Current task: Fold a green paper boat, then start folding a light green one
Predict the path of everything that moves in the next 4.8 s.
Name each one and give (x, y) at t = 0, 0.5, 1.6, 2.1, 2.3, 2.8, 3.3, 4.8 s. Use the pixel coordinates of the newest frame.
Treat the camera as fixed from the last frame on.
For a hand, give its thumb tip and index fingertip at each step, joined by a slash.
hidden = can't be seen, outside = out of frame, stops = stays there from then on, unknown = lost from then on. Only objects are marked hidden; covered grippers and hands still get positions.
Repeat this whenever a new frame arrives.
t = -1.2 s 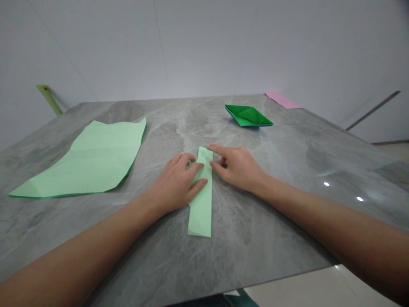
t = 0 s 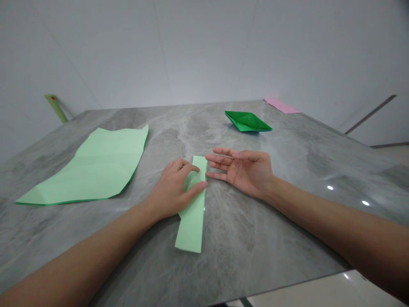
light green folded paper: (192, 203) (183, 205) (212, 165) (212, 162) (212, 162) (216, 158) (214, 170) (199, 175)
left hand: (203, 182)/(201, 173) (196, 185)/(196, 163) (197, 174)/(196, 152) (193, 174)/(195, 157) (191, 171)/(194, 158) (191, 168)/(194, 175) (186, 162)/(189, 168) (179, 180)/(201, 157)
right hand: (233, 156)/(218, 151) (216, 188)/(204, 182) (222, 159)/(213, 153) (221, 157)/(216, 135) (226, 150)/(210, 146) (217, 166)/(213, 159) (212, 166)/(214, 171) (213, 167)/(203, 167)

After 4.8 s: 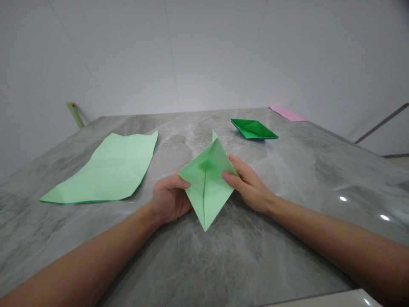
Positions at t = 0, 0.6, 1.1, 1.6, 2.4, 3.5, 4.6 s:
light green folded paper: (208, 181) (212, 187) (215, 205) (221, 210) (215, 208) (215, 207) (215, 200)
left hand: (189, 185)/(209, 163) (203, 187)/(209, 169) (199, 170)/(207, 179) (213, 193)/(208, 190) (207, 183)/(200, 185) (212, 192)/(208, 203) (205, 180)/(214, 179)
right hand: (221, 174)/(211, 173) (222, 172)/(211, 162) (225, 181)/(206, 171) (240, 204)/(206, 186) (234, 194)/(212, 198) (216, 221)/(223, 220) (224, 180)/(220, 179)

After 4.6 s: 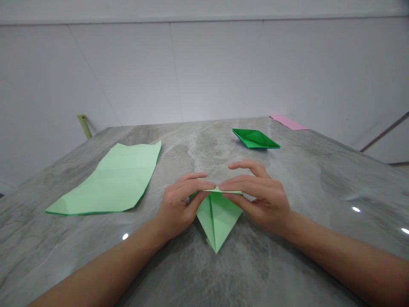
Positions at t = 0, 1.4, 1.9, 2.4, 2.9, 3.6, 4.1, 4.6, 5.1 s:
light green folded paper: (217, 213) (218, 214) (219, 214) (218, 212) (218, 212) (224, 219) (224, 217) (223, 222) (219, 222)
left hand: (207, 192)/(217, 191) (217, 204)/(215, 200) (220, 210)/(218, 200) (217, 204)/(216, 206) (210, 197)/(209, 203) (208, 199)/(209, 204) (210, 197)/(211, 203) (217, 202)/(227, 181) (211, 195)/(224, 180)
right hand: (227, 193)/(222, 191) (220, 195)/(222, 207) (224, 196)/(226, 208) (222, 195)/(225, 208) (222, 194)/(225, 207) (222, 191)/(234, 204) (226, 185)/(239, 201) (226, 186)/(239, 203) (226, 189)/(226, 202)

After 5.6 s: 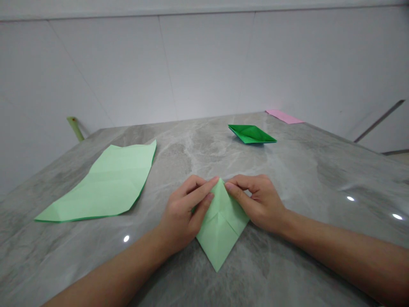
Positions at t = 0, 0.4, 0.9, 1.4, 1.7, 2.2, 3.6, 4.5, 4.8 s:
light green folded paper: (220, 223) (221, 225) (220, 232) (223, 231) (227, 229) (228, 229) (231, 227) (223, 211) (221, 211)
left hand: (210, 196)/(225, 179) (211, 197)/(227, 181) (215, 196)/(225, 190) (215, 201)/(217, 184) (221, 215)/(219, 189) (233, 235)/(220, 190) (246, 261)/(237, 206) (241, 246)/(234, 192) (245, 252)/(228, 193)
right hand: (225, 185)/(229, 202) (225, 186)/(227, 202) (220, 190)/(237, 209) (217, 192)/(228, 205) (219, 192)/(223, 195) (222, 191)/(224, 179) (243, 216)/(231, 169) (228, 234)/(221, 170) (220, 229)/(220, 169)

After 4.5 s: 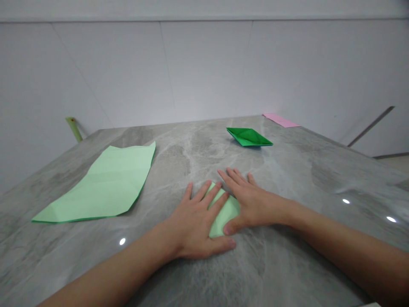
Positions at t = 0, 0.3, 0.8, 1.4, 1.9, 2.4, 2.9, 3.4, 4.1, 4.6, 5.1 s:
light green folded paper: (220, 212) (218, 212) (218, 213) (219, 213) (221, 217) (219, 216) (218, 218) (213, 210) (210, 191) (210, 199) (213, 201)
left hand: (238, 246)/(231, 193) (241, 252)/(225, 194) (232, 249)/(222, 188) (232, 254)/(218, 184) (220, 210)/(216, 185) (212, 205)/(215, 184) (212, 207)/(217, 186) (204, 198)/(209, 183) (184, 172)/(210, 182) (197, 184)/(196, 166) (207, 214)/(214, 202)
right hand: (225, 235)/(219, 172) (217, 229)/(218, 171) (213, 214)/(219, 164) (213, 193)/(219, 157) (213, 201)/(213, 162) (214, 225)/(208, 170) (220, 256)/(203, 180) (218, 194)/(215, 174) (220, 184)/(219, 186) (218, 189)/(212, 178) (224, 190)/(223, 188)

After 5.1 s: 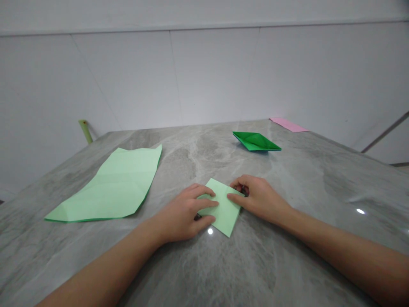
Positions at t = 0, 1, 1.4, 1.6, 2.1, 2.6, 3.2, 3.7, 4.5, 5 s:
light green folded paper: (219, 206) (219, 205) (219, 203) (219, 202) (215, 206) (225, 203) (225, 215) (221, 192) (223, 195) (231, 191)
left hand: (213, 220)/(221, 208) (217, 224)/(228, 210) (216, 220)/(223, 212) (216, 214)/(221, 210) (202, 210)/(208, 208) (215, 230)/(215, 219) (207, 204)/(202, 205) (209, 183)/(211, 185) (202, 186)/(204, 177) (214, 215)/(213, 212)
right hand: (230, 195)/(230, 193) (229, 196)/(226, 191) (227, 195)/(223, 189) (226, 194)/(222, 187) (227, 194)/(223, 193) (226, 190)/(225, 180) (224, 204)/(227, 205) (231, 187)/(219, 186) (236, 201)/(208, 191) (235, 205)/(214, 190)

